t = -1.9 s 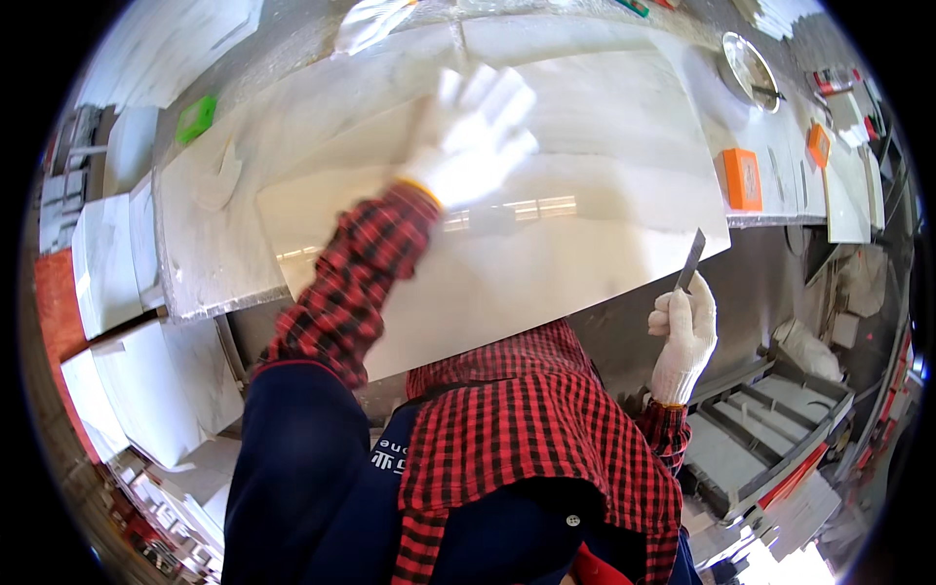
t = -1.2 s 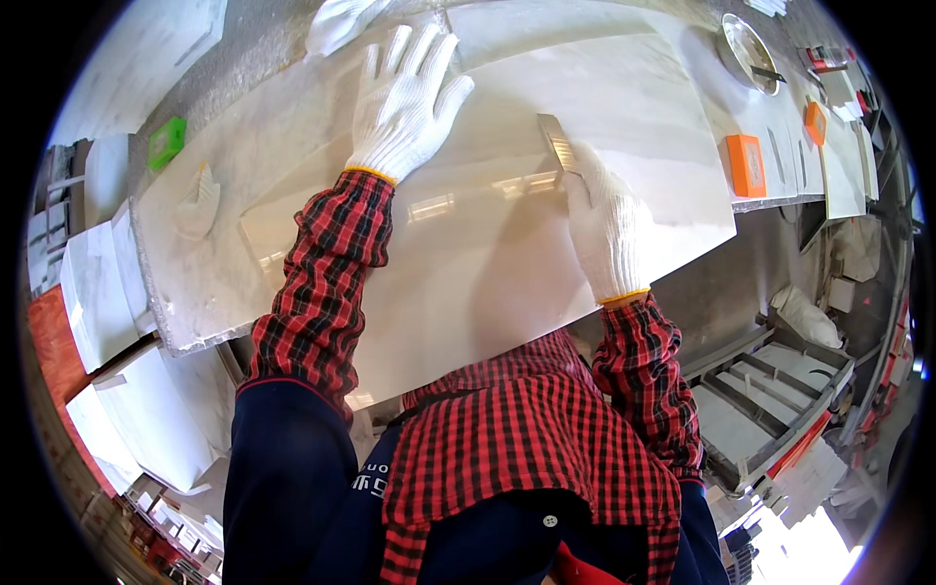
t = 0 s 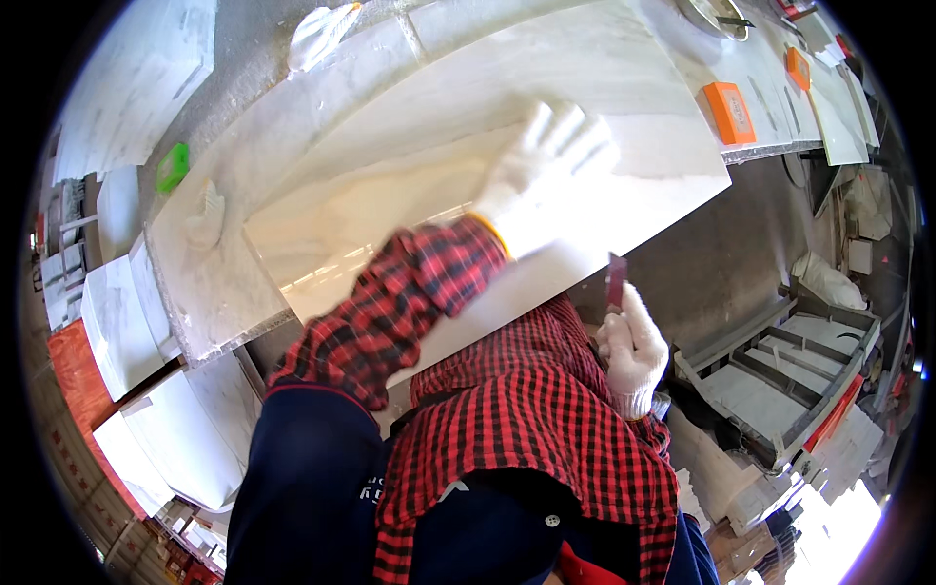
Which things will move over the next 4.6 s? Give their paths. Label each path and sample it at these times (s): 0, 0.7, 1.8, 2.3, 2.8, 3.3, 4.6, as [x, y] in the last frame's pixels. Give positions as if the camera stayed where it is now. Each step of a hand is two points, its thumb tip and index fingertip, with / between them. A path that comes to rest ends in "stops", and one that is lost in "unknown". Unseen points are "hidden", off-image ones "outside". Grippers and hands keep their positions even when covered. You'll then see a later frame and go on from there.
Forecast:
polished white marble slab: [483, 173] [483, 173] [483, 173] [483, 173] [483, 173] [483, 173] [509, 205]
thin metal scraper blade: [616, 282] [565, 284] [578, 218] [601, 128] [558, 242] [619, 209] [657, 265]
left hand: [587, 191]/[600, 146] [525, 224]/[544, 173] [558, 214]/[555, 201] [524, 229]/[509, 240] [563, 236]/[559, 234] [538, 256]/[542, 236] [408, 122]/[394, 90]
right hand: [610, 321]/[618, 285] [572, 323]/[576, 282] [588, 239]/[586, 201] [626, 162]/[615, 150] [562, 261]/[551, 249] [617, 246]/[608, 248] [641, 286]/[621, 282]

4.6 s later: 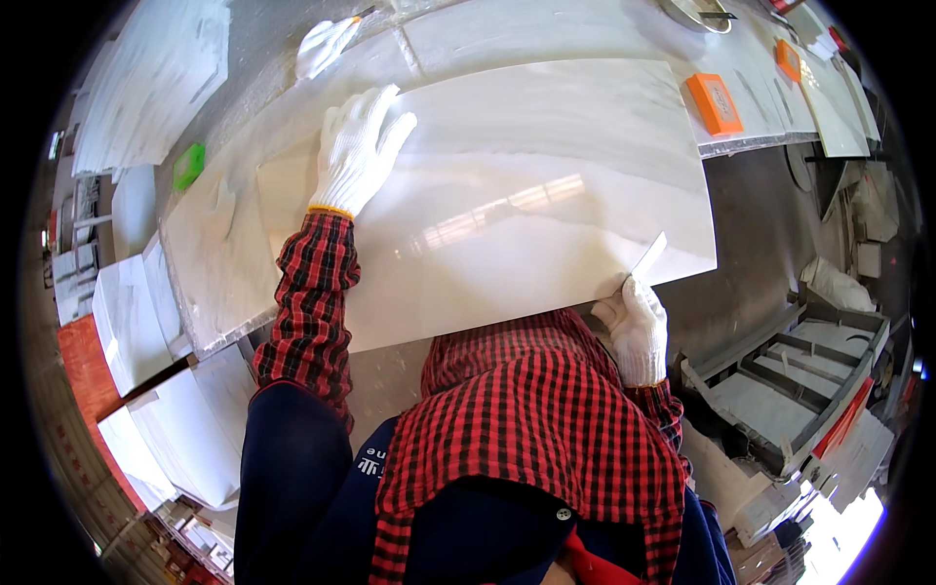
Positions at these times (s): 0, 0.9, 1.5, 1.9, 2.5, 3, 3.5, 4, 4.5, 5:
polished white marble slab: [497, 197] [484, 180] [499, 177] [506, 174] [512, 167] [508, 171] [511, 167] [513, 169] [489, 186] [484, 192]
thin metal scraper blade: [648, 257] [725, 259] [756, 101] [749, 92] [690, 18] [673, 15] [684, 17] [688, 17] [694, 58] [571, 118]
left hand: [405, 123]/[392, 94] [403, 103]/[384, 75] [509, 125]/[493, 60] [476, 80]/[479, 54] [470, 82]/[469, 63] [462, 86]/[462, 65] [470, 82]/[472, 63] [469, 83]/[471, 60] [472, 78]/[474, 64] [466, 80]/[474, 69]
right hand: [632, 279]/[613, 276] [717, 273]/[701, 264] [750, 116]/[735, 112] [752, 119]/[745, 114] [712, 26]/[703, 25] [693, 27]/[683, 23] [703, 31]/[695, 31] [706, 24]/[695, 26] [720, 67]/[704, 62] [606, 115]/[588, 114]

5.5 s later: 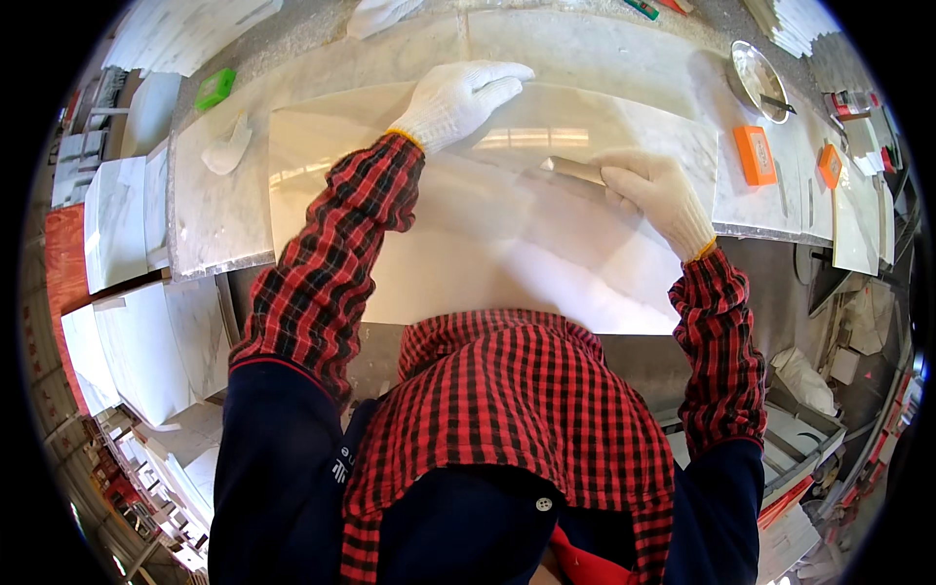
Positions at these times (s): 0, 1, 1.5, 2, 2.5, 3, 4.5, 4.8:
thin metal scraper blade: [576, 170] [585, 172] [764, 82] [772, 85] [600, 194] [578, 185] [568, 176] [640, 132]
left hand: [513, 88]/[523, 78] [515, 91]/[523, 69] [393, 123]/[389, 90] [396, 122]/[391, 93] [405, 125]/[397, 96] [408, 126]/[398, 96] [397, 128]/[385, 97] [427, 104]/[416, 75]
right hand: [611, 175]/[599, 167] [620, 178]/[605, 168] [773, 98]/[763, 91] [793, 93]/[791, 81] [632, 207]/[623, 186] [610, 211]/[600, 183] [597, 201]/[586, 174] [650, 164]/[653, 140]

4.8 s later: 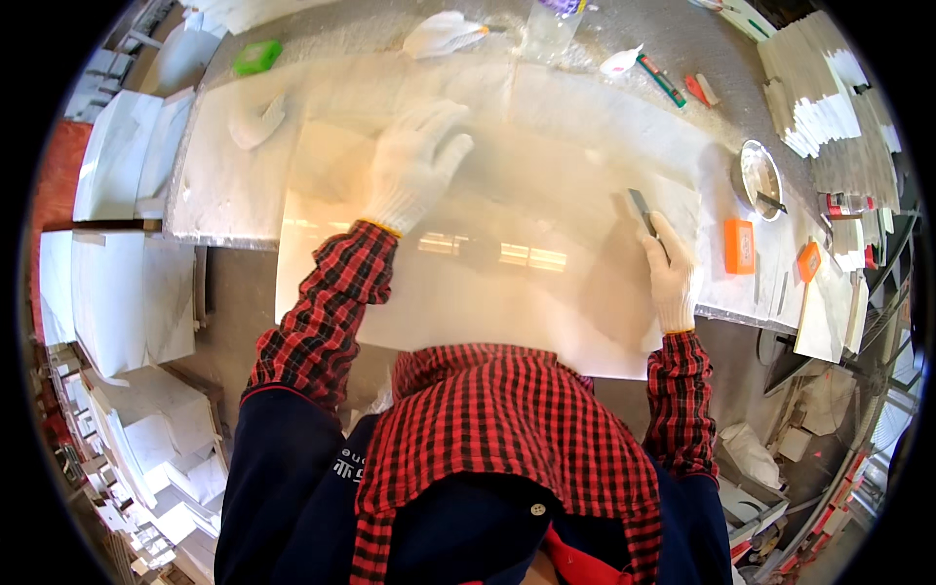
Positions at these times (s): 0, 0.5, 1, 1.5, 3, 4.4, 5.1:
small white glue bottle: [619, 63] [619, 63] [588, 60] [495, 249] [513, 259] [615, 61] [625, 64]
left hand: [465, 142]/[462, 112] [610, 92]/[586, 47] [594, 77]/[588, 69] [488, 267]/[478, 254] [506, 263]/[489, 277] [621, 72]/[603, 59] [454, 177]/[453, 140]
right hand: [645, 241]/[652, 219] [652, 231]/[664, 212] stops

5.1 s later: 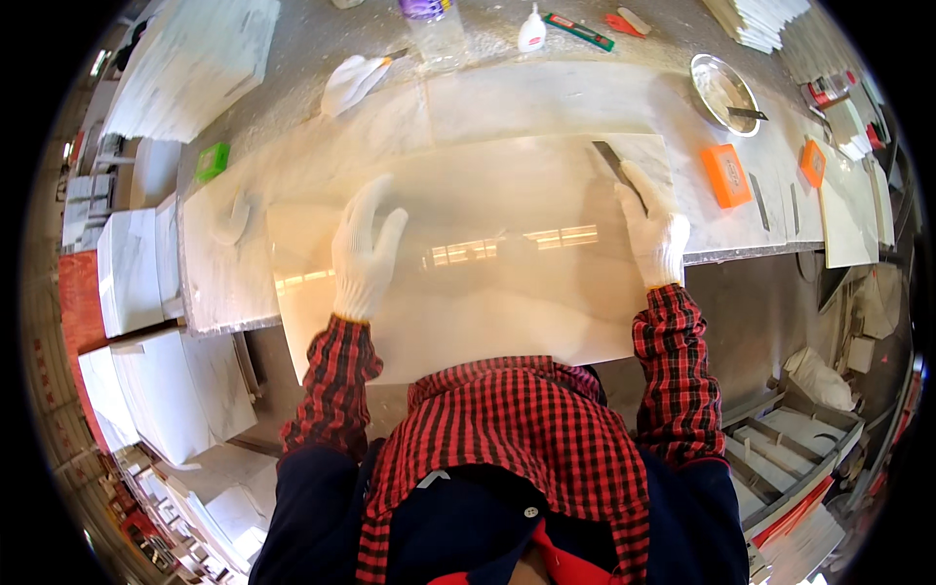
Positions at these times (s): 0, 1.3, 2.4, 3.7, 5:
thin metal scraper blade: [614, 165] [664, 150] [635, 162] [633, 160] [473, 297]
left hand: [400, 213]/[387, 180] [491, 300]/[502, 265] [502, 296]/[515, 254] [508, 243]/[489, 196] [472, 302]/[473, 304]
right hand: [623, 188]/[630, 165] [673, 166]/[670, 148] [647, 191]/[651, 170] [644, 186]/[648, 168] [492, 324]/[495, 302]

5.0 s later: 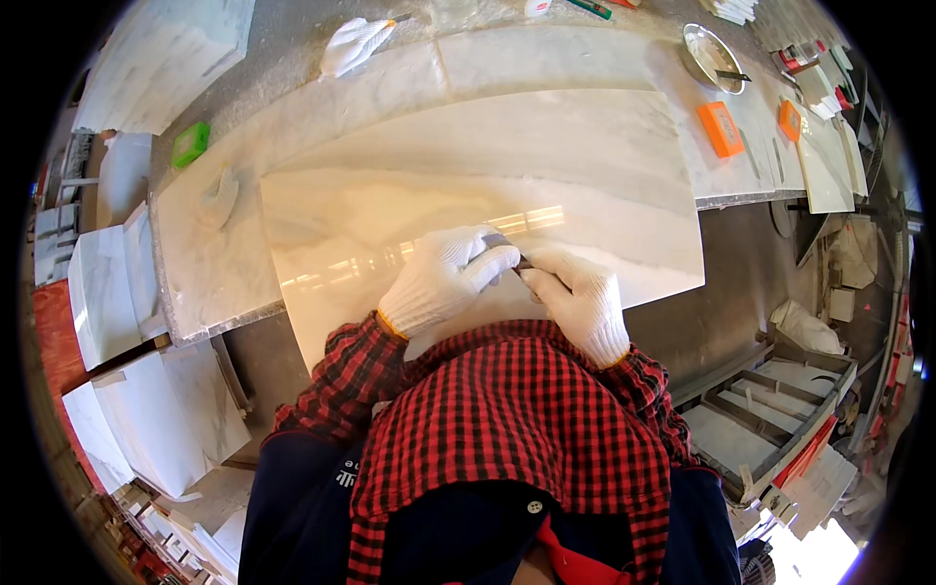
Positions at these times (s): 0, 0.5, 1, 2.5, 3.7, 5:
thin metal scraper blade: [506, 250] [548, 175] [534, 175] [551, 187] [290, 297] [362, 159]
left hand: [510, 253]/[506, 257] [420, 136]/[419, 97] [421, 135]/[415, 94] [319, 281]/[320, 281] [280, 377]/[278, 359] [282, 340]/[299, 322]
right hand: [529, 276]/[527, 254] [564, 196]/[565, 181] [540, 201]/[545, 172] [556, 221]/[565, 186] [344, 289]/[341, 273] [385, 169]/[392, 167]

